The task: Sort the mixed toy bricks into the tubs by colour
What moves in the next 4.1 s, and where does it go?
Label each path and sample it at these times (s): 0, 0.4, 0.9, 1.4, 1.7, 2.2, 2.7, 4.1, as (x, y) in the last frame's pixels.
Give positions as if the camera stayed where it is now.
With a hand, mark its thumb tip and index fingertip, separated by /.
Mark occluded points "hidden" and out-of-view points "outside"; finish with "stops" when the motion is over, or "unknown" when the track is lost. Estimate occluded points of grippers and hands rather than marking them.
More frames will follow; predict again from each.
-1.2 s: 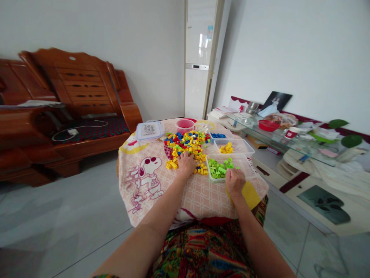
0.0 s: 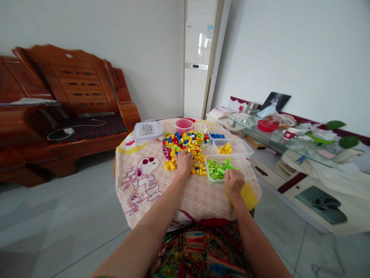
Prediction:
left hand: (191, 155)/(192, 156) (207, 160)/(209, 159) (206, 159)/(209, 156) (200, 160)/(204, 155) (200, 159)/(202, 157) (203, 160)/(208, 154) (207, 163)/(212, 158) (200, 159)/(199, 157)

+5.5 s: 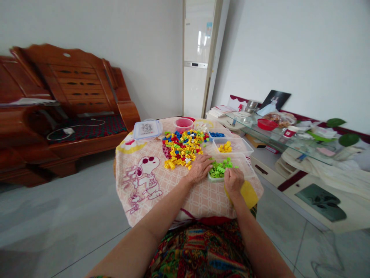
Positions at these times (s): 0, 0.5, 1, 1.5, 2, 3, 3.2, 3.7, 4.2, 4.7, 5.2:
left hand: (212, 166)/(215, 162) (190, 154)/(192, 150) (190, 155)/(191, 155) (192, 155)/(191, 154) (191, 155)/(192, 154) (206, 163)/(210, 164) (209, 166)/(211, 167) (213, 168)/(215, 165) (177, 155)/(178, 148) (179, 157)/(179, 154) (179, 155)/(182, 151)

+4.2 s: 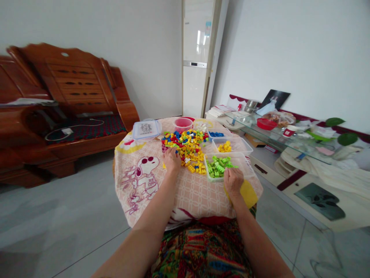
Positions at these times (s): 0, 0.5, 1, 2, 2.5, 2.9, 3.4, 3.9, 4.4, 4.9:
small green toy brick: (175, 146) (175, 146) (175, 146) (180, 152) (213, 160) hidden hidden hidden hidden hidden
left hand: (176, 154)/(177, 148) (178, 157)/(179, 154) (179, 155)/(181, 151) (179, 154)/(181, 152) (209, 163)/(213, 160) (182, 155)/(185, 150) (183, 154)/(185, 155) stops

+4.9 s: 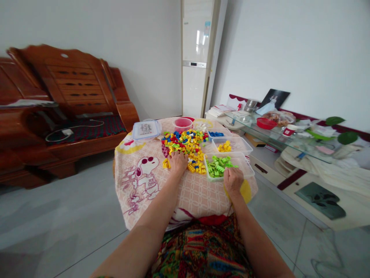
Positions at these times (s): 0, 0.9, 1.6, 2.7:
left hand: (186, 154)/(184, 156) (214, 166)/(218, 162) (192, 154)/(192, 155) (200, 158)/(202, 153)

